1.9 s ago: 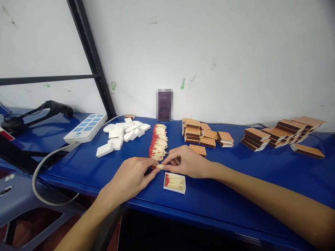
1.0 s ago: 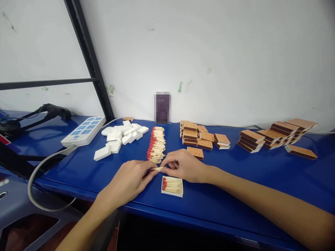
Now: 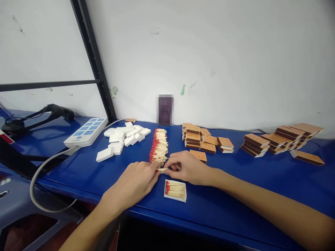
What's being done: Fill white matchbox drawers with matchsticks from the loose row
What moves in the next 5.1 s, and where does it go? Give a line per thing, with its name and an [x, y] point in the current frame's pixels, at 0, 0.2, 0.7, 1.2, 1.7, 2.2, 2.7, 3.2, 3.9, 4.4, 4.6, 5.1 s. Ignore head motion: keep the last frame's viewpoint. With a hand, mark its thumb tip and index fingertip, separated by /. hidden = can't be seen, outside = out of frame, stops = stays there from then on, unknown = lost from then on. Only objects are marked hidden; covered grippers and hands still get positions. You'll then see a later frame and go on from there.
bunch of red-tipped matchsticks: [162, 169] [162, 170] [163, 172] [164, 171] [166, 172] [168, 170] [177, 188] [175, 190] [176, 189] [178, 188] [177, 189] hidden
left hand: [160, 171]/[159, 171] [161, 172]/[157, 175] [162, 172]/[158, 175] [163, 172]/[161, 174] [163, 174]/[160, 177] [154, 173]/[162, 175] [170, 190]/[170, 197] [170, 191]/[172, 196] [169, 188]/[174, 192] [172, 186]/[173, 193] [172, 185]/[173, 190] [159, 129]/[157, 132]
right hand: [165, 173]/[166, 174] [166, 174]/[169, 175] [169, 174]/[173, 177] [173, 174]/[175, 178] [173, 176]/[178, 178] [175, 174]/[180, 173] [187, 196]/[198, 193] [186, 195]/[190, 198] [184, 192]/[185, 198] [184, 192]/[186, 195] [183, 192]/[185, 196] [179, 193]/[189, 193]

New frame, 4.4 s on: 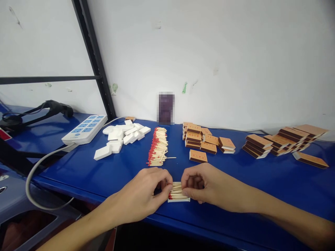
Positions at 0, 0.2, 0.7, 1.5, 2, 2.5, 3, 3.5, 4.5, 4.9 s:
white matchbox drawer: [178, 192] [178, 193] [177, 193] [179, 191] [178, 192] [177, 191] [172, 191] stops
left hand: [171, 187]/[172, 193] [171, 186]/[172, 191] [159, 127]/[157, 130] [160, 117]/[157, 115] [161, 113]/[153, 115] [136, 197]/[158, 199] [138, 199]/[135, 215] [142, 177]/[147, 181] [149, 170]/[152, 171] [149, 171]/[153, 167]
right hand: [183, 193]/[185, 196] [182, 193]/[185, 197] [178, 194]/[188, 194] [186, 204]/[194, 196] [186, 213]/[175, 180] [187, 201]/[176, 183] [182, 200]/[177, 196] [180, 164]/[175, 159] [166, 154]/[167, 154] [180, 160]/[179, 163]

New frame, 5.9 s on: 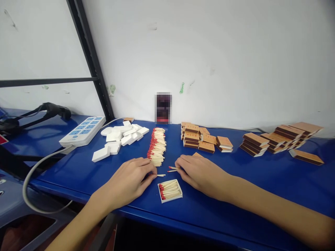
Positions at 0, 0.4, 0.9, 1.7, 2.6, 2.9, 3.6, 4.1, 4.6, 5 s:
orange matchbox sleeve: [198, 155] [198, 155] [198, 155] [198, 155] [198, 155] [198, 155] [198, 176] [197, 191] [191, 188] [191, 188]
pair of red-tipped matchsticks: [173, 169] [176, 164] [174, 174] [170, 187] hidden hidden hidden hidden hidden hidden
few red-tipped matchsticks: [161, 176] [166, 184] [169, 187] hidden hidden hidden hidden hidden hidden hidden
red-tipped matchstick: hidden hidden hidden [154, 167] [153, 174] [161, 179] hidden hidden hidden hidden
left hand: [154, 174]/[154, 177] [159, 184]/[158, 188] [167, 189]/[166, 192] [150, 168]/[151, 169] [150, 168]/[151, 173] [155, 175]/[156, 181] [155, 179]/[154, 185] [163, 198]/[169, 187] [167, 193]/[169, 187] [168, 195]/[173, 186]
right hand: [179, 169]/[180, 172] [182, 165]/[185, 169] [179, 176]/[183, 180] [179, 190]/[181, 197] [176, 186]/[179, 191] [172, 186]/[178, 191] [193, 172]/[184, 168] [203, 202]/[192, 190] [197, 200]/[190, 187] [197, 197]/[191, 186]

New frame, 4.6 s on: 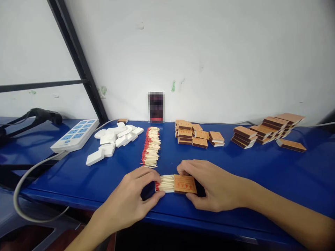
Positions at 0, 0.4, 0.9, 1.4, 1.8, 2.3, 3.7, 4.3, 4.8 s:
orange matchbox sleeve: [185, 184] [185, 184] [171, 188] [185, 175] [253, 120] [252, 126] stops
left hand: [162, 191]/[164, 184] [163, 193]/[169, 183] [167, 203]/[173, 172] [163, 199]/[171, 170] [161, 197]/[171, 177] [160, 196]/[172, 180] [161, 197]/[171, 182] [161, 196]/[170, 182] [131, 150]/[129, 141]
right hand: [192, 195]/[185, 183] [192, 192]/[185, 182] [177, 200]/[172, 187] [187, 185]/[181, 172] [246, 123]/[251, 118] [244, 130]/[251, 126] [247, 130]/[250, 122] [244, 129]/[247, 120] [212, 146]/[206, 132]

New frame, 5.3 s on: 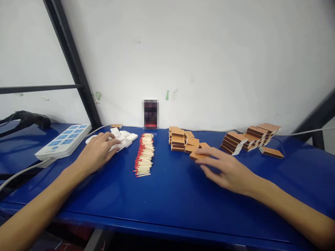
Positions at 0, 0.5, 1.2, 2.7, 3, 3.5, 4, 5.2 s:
orange matchbox sleeve: [199, 155] [191, 165] [194, 167] stops
white matchbox drawer: hidden hidden [103, 143] [148, 196] [148, 196] [148, 202] stops
left hand: [119, 146]/[120, 143] [117, 146]/[118, 145] [111, 139]/[111, 140] [135, 178]/[140, 180] [138, 180]/[141, 180] [144, 214]/[144, 191] [134, 178]/[143, 176] [134, 181]/[144, 181]
right hand: [204, 167]/[194, 163] [191, 179]/[190, 181] [161, 180]/[161, 183] [155, 179]/[153, 181] [156, 179]/[155, 182] [156, 180]/[157, 182] [156, 180]/[151, 180] [156, 179]/[148, 182]

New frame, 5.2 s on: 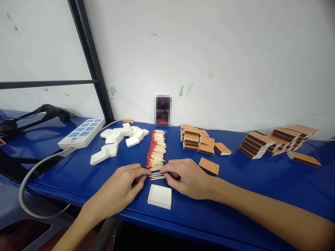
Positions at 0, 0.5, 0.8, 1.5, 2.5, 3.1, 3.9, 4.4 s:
right hand: [167, 175]/[160, 177] [167, 174]/[159, 173] [167, 174]/[158, 172] [167, 174]/[158, 172] [167, 174]/[156, 170] [167, 174]/[156, 171] [166, 175]/[157, 172] [167, 175]/[158, 174]

